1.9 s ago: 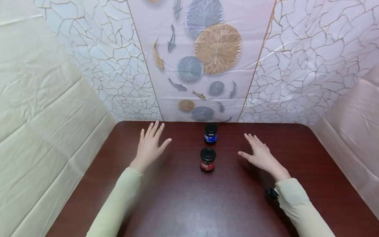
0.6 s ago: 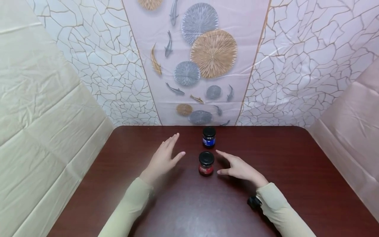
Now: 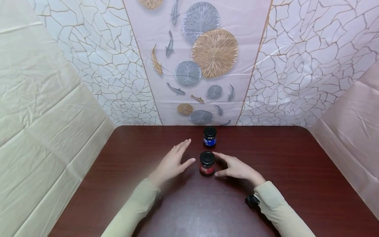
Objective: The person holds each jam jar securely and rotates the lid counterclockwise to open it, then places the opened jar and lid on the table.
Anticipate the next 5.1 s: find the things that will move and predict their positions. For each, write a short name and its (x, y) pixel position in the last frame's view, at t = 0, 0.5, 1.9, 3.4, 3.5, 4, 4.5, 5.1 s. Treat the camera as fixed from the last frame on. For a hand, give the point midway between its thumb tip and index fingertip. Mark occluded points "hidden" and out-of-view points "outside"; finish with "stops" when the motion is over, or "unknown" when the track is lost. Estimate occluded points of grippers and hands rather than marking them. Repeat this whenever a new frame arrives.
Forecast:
glass jam jar with red label: (207, 167) (207, 167) (207, 166) (220, 131) (219, 133) (216, 137) stops
black lid of red-label jar: (207, 157) (207, 157) (207, 157) (219, 121) (218, 123) (214, 127) (213, 128) (212, 130)
right hand: (217, 162) (212, 163) (208, 163) (219, 130) (219, 131) (217, 137) (218, 140) (218, 142)

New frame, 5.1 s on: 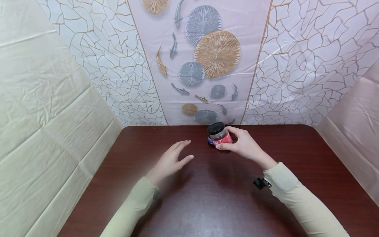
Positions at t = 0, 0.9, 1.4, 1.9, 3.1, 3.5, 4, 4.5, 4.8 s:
glass jam jar with red label: (221, 138) (217, 142) (216, 144) (214, 147) (212, 157) (210, 160) (210, 159) (210, 157) (211, 155)
black lid of red-label jar: (216, 128) (212, 132) (211, 135) (209, 138) (203, 150) (201, 152) (200, 151) (200, 150) (200, 148)
left hand: (196, 148) (199, 136) (206, 136) (209, 139) (211, 150) (209, 154) (209, 153) (209, 152) (210, 150)
right hand: (221, 140) (218, 144) (217, 146) (215, 149) (210, 159) (207, 163) (205, 161) (205, 158) (206, 154)

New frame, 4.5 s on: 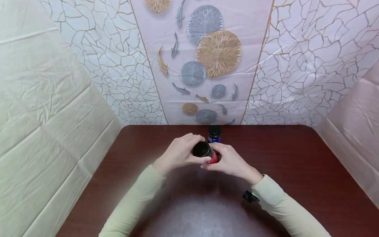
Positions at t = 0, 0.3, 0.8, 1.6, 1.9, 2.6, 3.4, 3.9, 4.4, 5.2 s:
glass jam jar with red label: (211, 157) (211, 154) (212, 151) (212, 150) (212, 152) (211, 157) (212, 151) (214, 147) (215, 145) (214, 152)
black lid of red-label jar: (201, 149) (201, 148) (202, 144) (202, 143) (203, 144) (203, 149) (204, 143) (205, 139) (206, 136) (207, 143)
left hand: (210, 151) (211, 149) (211, 145) (211, 145) (211, 147) (211, 150) (212, 143) (214, 138) (215, 135) (214, 142)
right hand: (205, 158) (206, 153) (207, 149) (206, 150) (206, 151) (206, 158) (206, 149) (209, 144) (210, 141) (210, 153)

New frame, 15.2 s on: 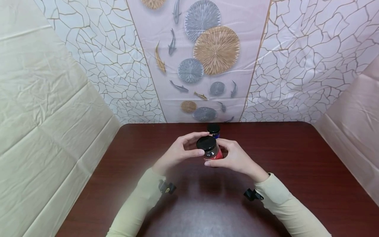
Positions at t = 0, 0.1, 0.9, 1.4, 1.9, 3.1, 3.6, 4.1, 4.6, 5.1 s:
black lid of red-label jar: (206, 143) (206, 143) (206, 141) (207, 142) (207, 142) (204, 148) (204, 147) (200, 144) (198, 139) (196, 140)
left hand: (211, 143) (211, 142) (210, 140) (211, 141) (212, 142) (209, 147) (210, 149) (208, 146) (205, 142) (203, 141)

